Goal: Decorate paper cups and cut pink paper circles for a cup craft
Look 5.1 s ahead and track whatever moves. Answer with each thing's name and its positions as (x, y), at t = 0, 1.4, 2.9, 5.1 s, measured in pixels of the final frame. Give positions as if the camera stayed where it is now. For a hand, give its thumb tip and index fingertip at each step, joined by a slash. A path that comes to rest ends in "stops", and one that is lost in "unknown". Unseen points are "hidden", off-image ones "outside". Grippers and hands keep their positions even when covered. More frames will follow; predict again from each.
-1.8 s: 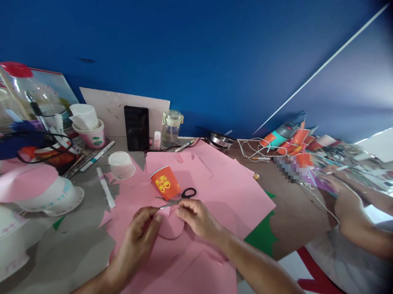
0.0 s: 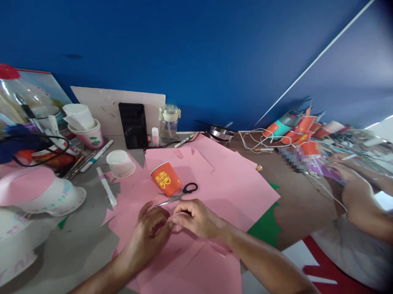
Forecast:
pink paper circle cone: (175, 223) (174, 221) (173, 219) (171, 215)
left hand: (170, 219)/(168, 229) (169, 219)/(169, 229) (167, 216)/(162, 228) (161, 210)/(158, 223)
right hand: (171, 219)/(177, 226) (175, 219)/(182, 224) (168, 231)/(172, 223) (179, 212)/(175, 193)

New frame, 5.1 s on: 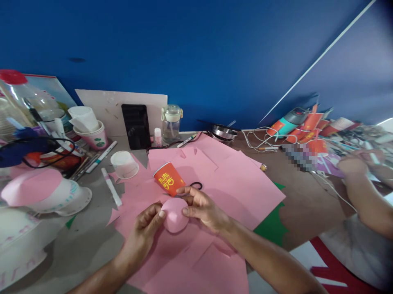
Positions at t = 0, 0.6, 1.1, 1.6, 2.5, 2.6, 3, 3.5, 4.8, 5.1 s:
pink paper circle cone: (174, 216) (175, 216) (173, 215) (173, 216) (185, 219) (178, 228) (181, 225) stops
white marker with pink tip: (111, 187) (111, 187) (111, 187) (111, 187) (111, 187) (111, 187) (111, 187) (111, 187) (113, 171) (115, 170)
left hand: (164, 210)/(162, 222) (162, 209)/(163, 221) (163, 209)/(161, 223) (162, 212)/(163, 223) (155, 224)/(165, 231) (144, 211)/(155, 216) (128, 185)/(119, 178) unknown
right hand: (183, 213)/(179, 193) (183, 210)/(179, 194) (174, 242)/(171, 199) (164, 231)/(154, 206) (181, 228)/(171, 211) (174, 240)/(166, 222) (181, 215)/(176, 205) (189, 148)/(184, 147) (180, 152)/(176, 150) (177, 155)/(173, 153)

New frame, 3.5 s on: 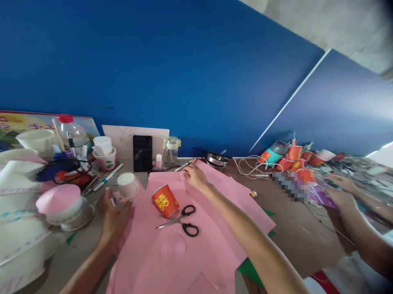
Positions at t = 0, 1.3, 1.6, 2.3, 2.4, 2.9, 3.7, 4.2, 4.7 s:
white marker with pink tip: (113, 200) (119, 189) (122, 188) (149, 211) (150, 213) (145, 228) (134, 201) (139, 201) (138, 202)
right hand: (186, 172)/(181, 171) (177, 175)/(174, 174) (174, 177)/(170, 176) (158, 186)/(161, 186) (154, 191)/(159, 197) (153, 193)/(159, 203) (154, 205)/(151, 204) (155, 203)/(149, 205) (154, 206)/(148, 205)

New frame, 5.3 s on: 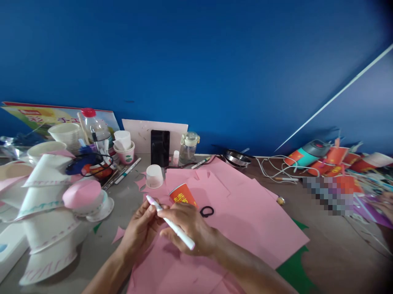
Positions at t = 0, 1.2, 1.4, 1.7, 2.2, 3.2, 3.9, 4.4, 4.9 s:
white marker with pink tip: (171, 224) (162, 160) (169, 168) (176, 169) (195, 188) (200, 176) (183, 208) (191, 217) (194, 221)
small white paper cup: (155, 176) (151, 181) (151, 194) (152, 196) (151, 190) (149, 189) (151, 190) (153, 191) (154, 192)
red paper cup with gold characters: (183, 198) (183, 198) (183, 198) (183, 198) (181, 197) (185, 181) (186, 190) stops
left hand: (155, 203)/(156, 202) (144, 194)/(137, 189) unknown
right hand: (162, 231)/(157, 213) (156, 179)/(148, 166) (160, 191)/(152, 171) (162, 188)/(161, 161) (183, 205)/(183, 183) (187, 186)/(189, 170) (179, 207)/(172, 203) (179, 211)/(174, 203) (176, 208)/(174, 212)

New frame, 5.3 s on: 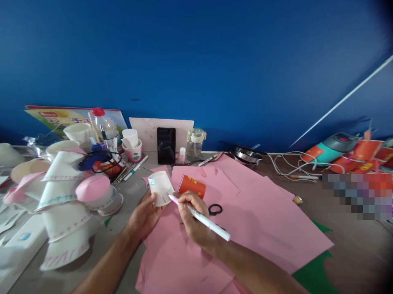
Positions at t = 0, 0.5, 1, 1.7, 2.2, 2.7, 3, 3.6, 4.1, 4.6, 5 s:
left hand: (158, 192)/(162, 179) (159, 193)/(161, 179) (159, 192)/(162, 179) (156, 191)/(161, 179) (156, 192)/(160, 179) (154, 190)/(159, 180) (154, 190)/(159, 177) (151, 189)/(160, 179) stops
right hand: (181, 204)/(179, 209) (181, 204)/(178, 207) (179, 207)/(177, 211) (181, 206)/(179, 210) (185, 200)/(183, 205) (181, 209)/(178, 213) (187, 199)/(184, 203) (183, 205)/(181, 210) (186, 200)/(185, 205) (184, 205)/(183, 211) (186, 200)/(184, 205)

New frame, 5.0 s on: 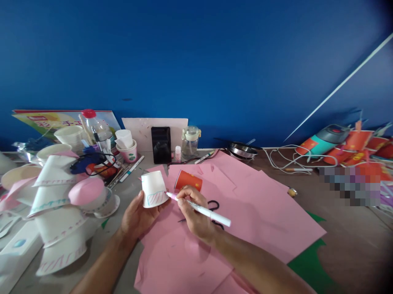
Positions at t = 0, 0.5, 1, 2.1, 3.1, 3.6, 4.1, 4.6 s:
white marker with pink tip: (198, 208) (202, 208) (198, 219) (195, 220) (194, 222) (193, 222) (197, 217) (190, 226)
right hand: (181, 198)/(179, 203) (183, 197)/(181, 204) (179, 206)/(177, 211) (176, 208)/(172, 210) (175, 211)/(172, 214) (174, 210)/(171, 213) (178, 206)/(176, 210) (171, 215)/(168, 217)

